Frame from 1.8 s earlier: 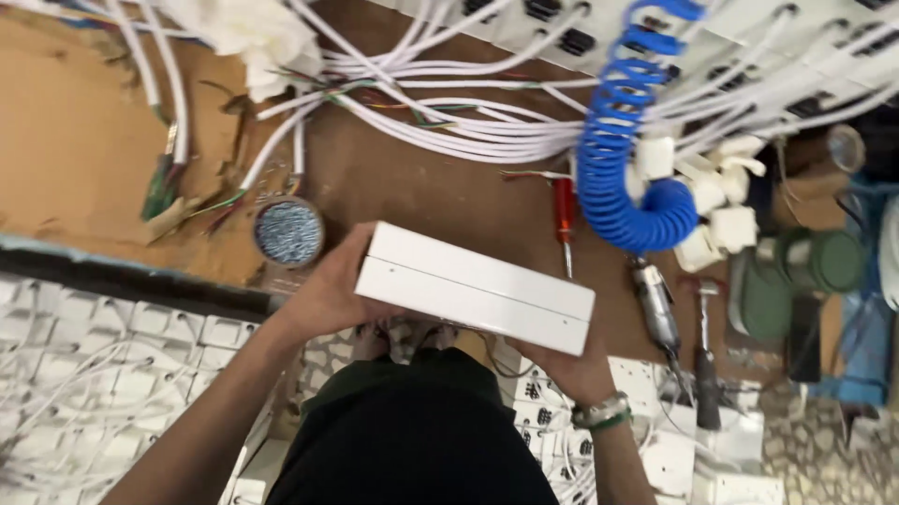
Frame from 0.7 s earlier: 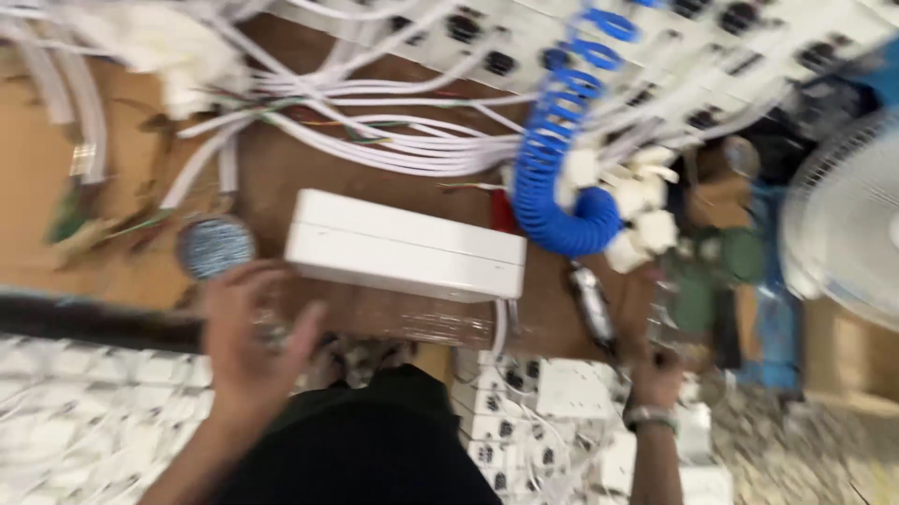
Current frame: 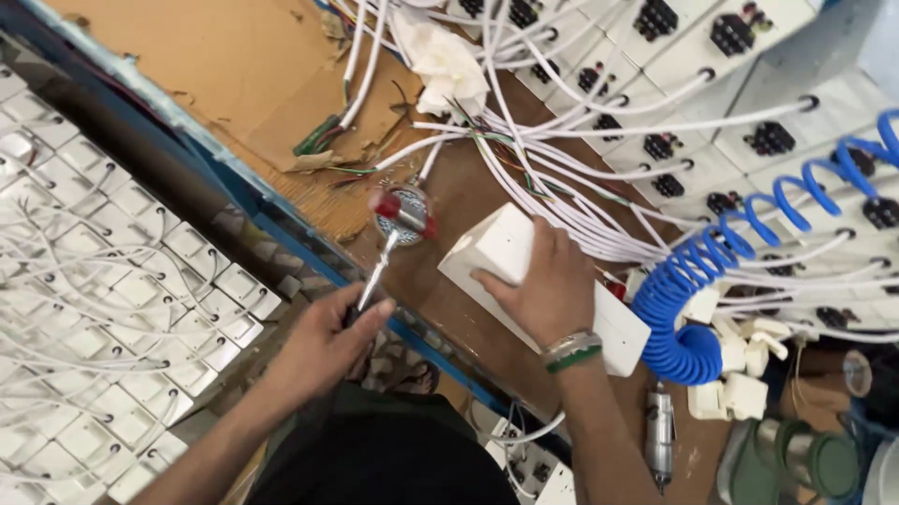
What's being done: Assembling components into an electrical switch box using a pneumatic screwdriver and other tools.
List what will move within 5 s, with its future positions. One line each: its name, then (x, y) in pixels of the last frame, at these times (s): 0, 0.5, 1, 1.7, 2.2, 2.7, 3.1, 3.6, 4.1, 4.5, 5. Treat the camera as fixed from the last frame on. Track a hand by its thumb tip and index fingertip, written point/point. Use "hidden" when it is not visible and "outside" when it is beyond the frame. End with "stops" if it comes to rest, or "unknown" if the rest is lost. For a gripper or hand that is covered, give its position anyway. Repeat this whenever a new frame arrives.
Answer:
white switch box with cable: (545, 289) (547, 288) (550, 289) (603, 290) (586, 312) (579, 312) (582, 320) (556, 312) (526, 289) (528, 289) (546, 299)
small red-headed mallet: (379, 269) (432, 244) (440, 240) (624, 347) (595, 466) (586, 433) (532, 383) (525, 374) (671, 487) (731, 494) hidden
silver pneumatic screwdriver: (660, 432) (660, 432) (660, 432) (660, 432) (660, 432) (660, 432) (660, 432) (660, 432) (660, 432) (660, 432) (690, 426)
left hand: (389, 303)/(384, 318) (435, 263)/(431, 292) (439, 264)/(432, 293) (581, 322)/(597, 306) (591, 368)/(611, 297) (591, 370)/(612, 298) (538, 240)/(538, 233) (502, 209)/(517, 225) (482, 211)/(489, 218) (483, 201)/(484, 203) (431, 209)/(424, 195)
right hand: (478, 279)/(542, 219) (477, 266)/(539, 215) (482, 266)/(547, 215) (566, 386)/(579, 383) (577, 438)/(554, 451) (559, 434)/(553, 442) (523, 393)/(518, 393) (510, 380)/(505, 381) (656, 476)/(638, 501) (692, 471)/(716, 472) unknown

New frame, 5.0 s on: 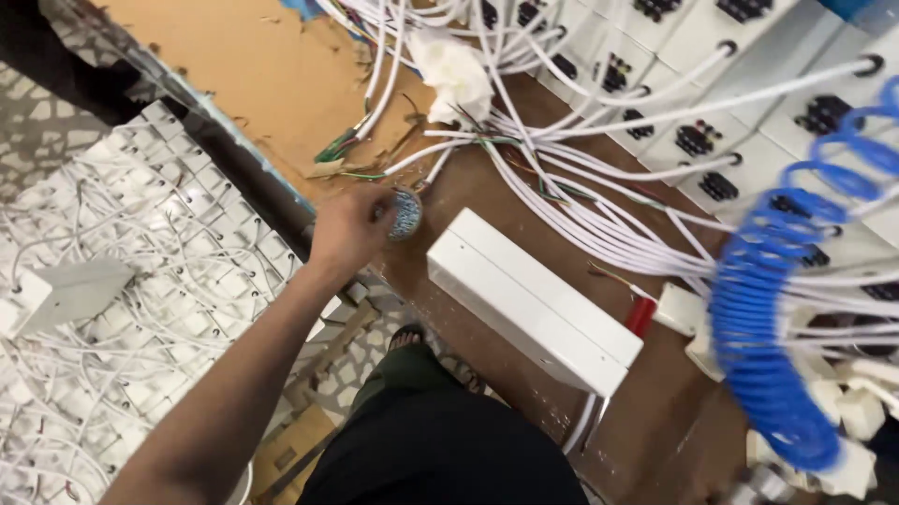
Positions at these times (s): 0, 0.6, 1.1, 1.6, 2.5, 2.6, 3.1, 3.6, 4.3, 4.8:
white switch box with cable: (534, 303) (534, 303) (534, 303) (534, 303) (534, 303) (534, 303) (514, 305) (510, 305) (496, 290) (503, 286)
silver pneumatic screwdriver: (700, 476) (708, 431) (571, 241) (558, 239) (559, 237) (549, 228) (524, 226) (528, 231) (502, 234) (536, 216)
blue coiled air hose: hidden hidden (707, 115) (690, 141) (678, 141) (684, 136) (643, 139) (660, 144) (611, 131) (644, 114)
small metal screw: hidden hidden (437, 266) (431, 261) (447, 257) (453, 245) (443, 234) stops
left hand: (391, 206)/(388, 193) (397, 208)/(397, 214) (402, 249)/(421, 247) (404, 232)/(418, 238) (425, 247)/(437, 204) (433, 241)/(440, 187) (434, 242)/(439, 176) (435, 245)/(440, 179) (430, 234)/(430, 172) (426, 229)/(426, 169)

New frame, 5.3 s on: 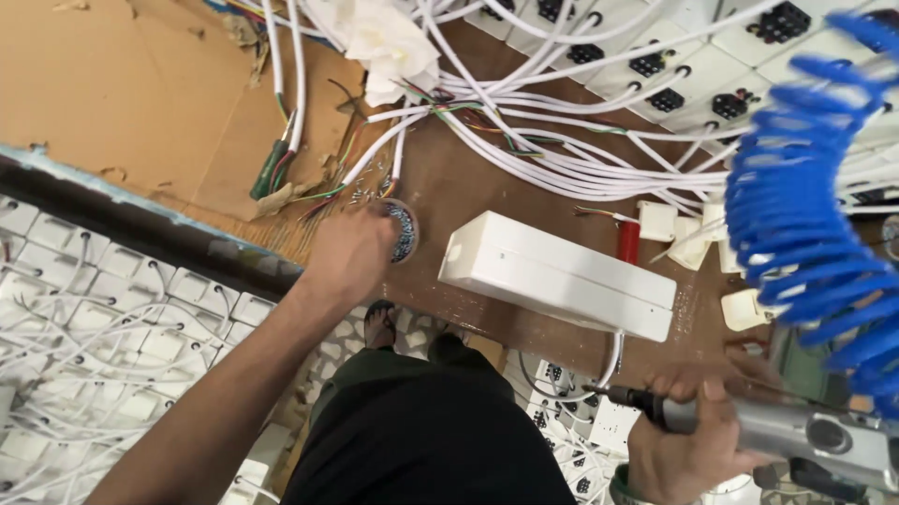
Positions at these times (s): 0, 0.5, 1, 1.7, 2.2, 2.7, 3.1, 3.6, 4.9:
silver pneumatic screwdriver: (780, 431) (868, 463) outside outside (880, 415) (805, 402) (787, 392) (792, 384) (799, 372)
blue coiled air hose: (789, 210) (895, 253) outside outside outside (831, 263) (827, 251) (799, 236) (816, 219)
small metal screw: hidden hidden (658, 361) (693, 378) (678, 361) (676, 327) (661, 312) (650, 314) hidden
left hand: (379, 240)/(375, 243) (389, 241)/(388, 237) (634, 361)/(635, 352) (674, 381)/(676, 368) (660, 365)/(692, 322) (654, 336)/(685, 272) (648, 328)/(676, 257) (641, 330)/(662, 262) (644, 335)/(638, 317)
right hand: (704, 381)/(733, 368) (809, 411)/(841, 401) outside outside (805, 376)/(837, 340) (730, 346)/(717, 344) (714, 334)/(723, 313) (717, 330)/(703, 327) (721, 326)/(750, 304)

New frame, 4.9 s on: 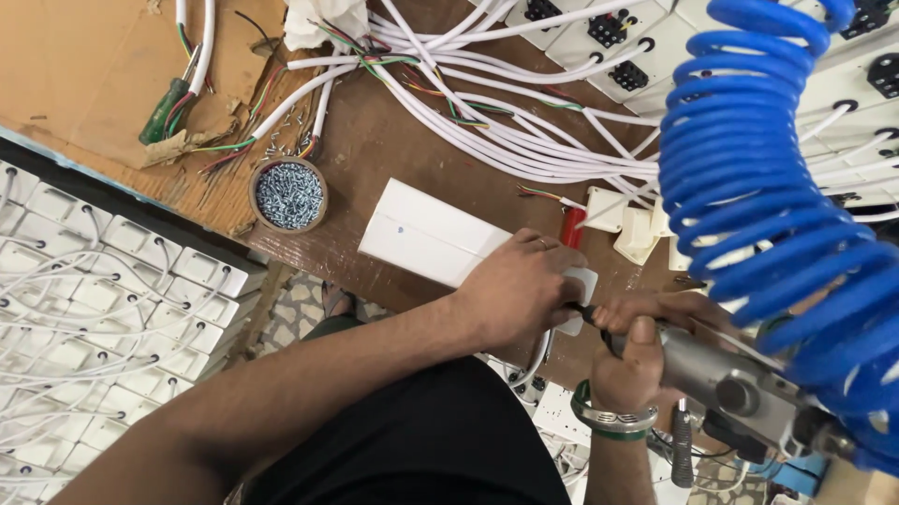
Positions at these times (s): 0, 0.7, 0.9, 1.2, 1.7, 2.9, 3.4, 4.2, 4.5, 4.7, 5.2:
white switch box with cable: (471, 254) (470, 254) (469, 252) (470, 253) (471, 250) (506, 283) (513, 283) (515, 304) (519, 303) (534, 313) (539, 316)
silver pneumatic screwdriver: (711, 376) (705, 370) (700, 365) (708, 362) (712, 356) (695, 384) (661, 346) (736, 432) (736, 432) (664, 353) (725, 408)
blue coiled air hose: (751, 210) (726, 202) (729, 191) (735, 189) (740, 183) (705, 251) (662, 234) (754, 263) (754, 263) (754, 263) outside
left hand: (566, 324)/(564, 305) (564, 321)/(559, 301) (565, 318)/(561, 298) (566, 318)/(562, 297) (568, 318)/(560, 298) (592, 321)/(595, 283) (436, 218)/(422, 204) (425, 216)/(423, 204) (430, 204)/(472, 204) (436, 206)/(471, 203) (412, 219)/(452, 213)
right hand: (638, 321)/(675, 300) (629, 315)/(654, 295) (619, 313)/(634, 298) (627, 312)/(669, 274) (629, 307)/(653, 280) (676, 368)/(702, 368) (639, 353)/(683, 349) (545, 373)/(613, 290) (602, 321)/(627, 280) (637, 347)/(689, 338) (751, 400)/(730, 363)

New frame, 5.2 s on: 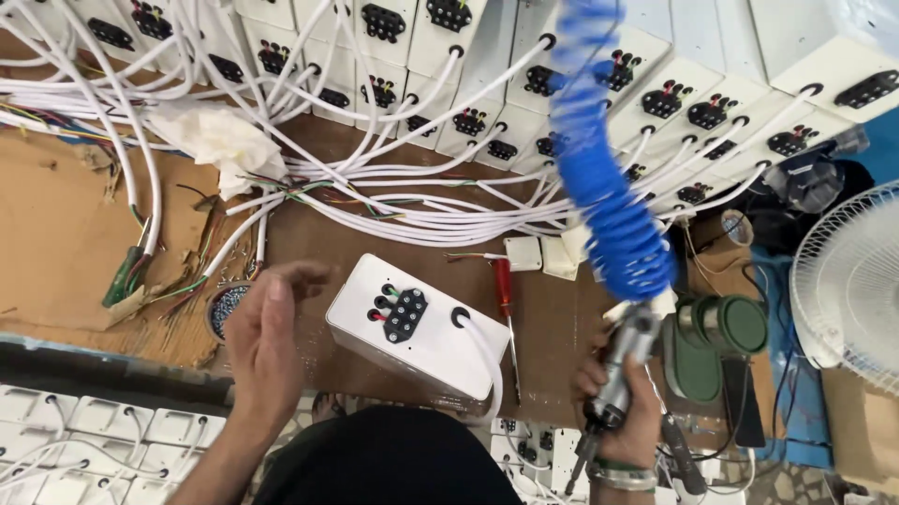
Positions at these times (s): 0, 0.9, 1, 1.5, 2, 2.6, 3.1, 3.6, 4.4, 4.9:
white switch box with cable: (416, 330) (403, 329) stops
silver pneumatic screwdriver: (621, 368) (524, 220) (479, 213) (418, 214) (402, 214) (358, 219) (348, 210) (401, 228) (362, 248) (357, 246)
blue coiled air hose: (601, 189) (411, 45) (418, 53) (347, 62) (371, 83) (297, 74) (322, 64) (310, 84) (293, 96) (290, 98)
left hand: (277, 278)/(319, 269) (374, 347)/(349, 295) (374, 345)/(348, 294) (372, 343)/(349, 296) (376, 340)/(355, 293) (375, 338)/(353, 289) (375, 336)/(350, 288) (379, 337)/(351, 295) stops
right hand: (639, 354)/(617, 331) (482, 227)/(480, 201) (443, 223)/(442, 189) (395, 219)/(396, 185) (388, 235)/(388, 197) (350, 263)/(359, 215) (343, 256)/(351, 204) (384, 255)/(387, 210) (340, 294)/(351, 235) (345, 290)/(352, 233)

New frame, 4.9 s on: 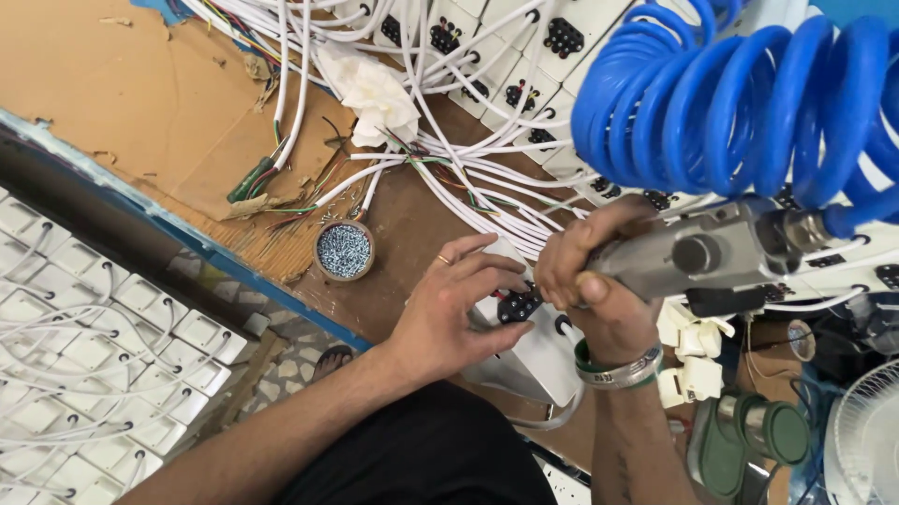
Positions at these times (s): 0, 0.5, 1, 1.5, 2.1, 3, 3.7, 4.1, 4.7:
white switch box with cable: (523, 331) (519, 334) (514, 331) (514, 334) (511, 335) (514, 321) (543, 324) (559, 341) (566, 356)
silver pneumatic screwdriver: (674, 260) (733, 280) (699, 276) (675, 269) (685, 247) (691, 259) (773, 424) (657, 451) hidden
blue coiled air hose: (688, 119) (761, 159) (719, 142) (698, 128) (735, 128) (694, 123) (793, 269) (660, 324) hidden
left hand: (523, 332)/(520, 289) (521, 333)/(508, 295) (523, 333)/(510, 296) (524, 333)/(514, 297) (525, 331)/(522, 293) (526, 321)/(525, 295) (526, 324)/(534, 275) (546, 324)/(545, 300) (522, 307)/(528, 274)
right hand: (587, 286)/(593, 239) (643, 286)/(649, 243) (611, 291)/(617, 246) (584, 290)/(598, 241) (597, 238)/(631, 193) (601, 266)/(614, 220) (724, 398)/(786, 393) (627, 443)/(675, 436) unknown

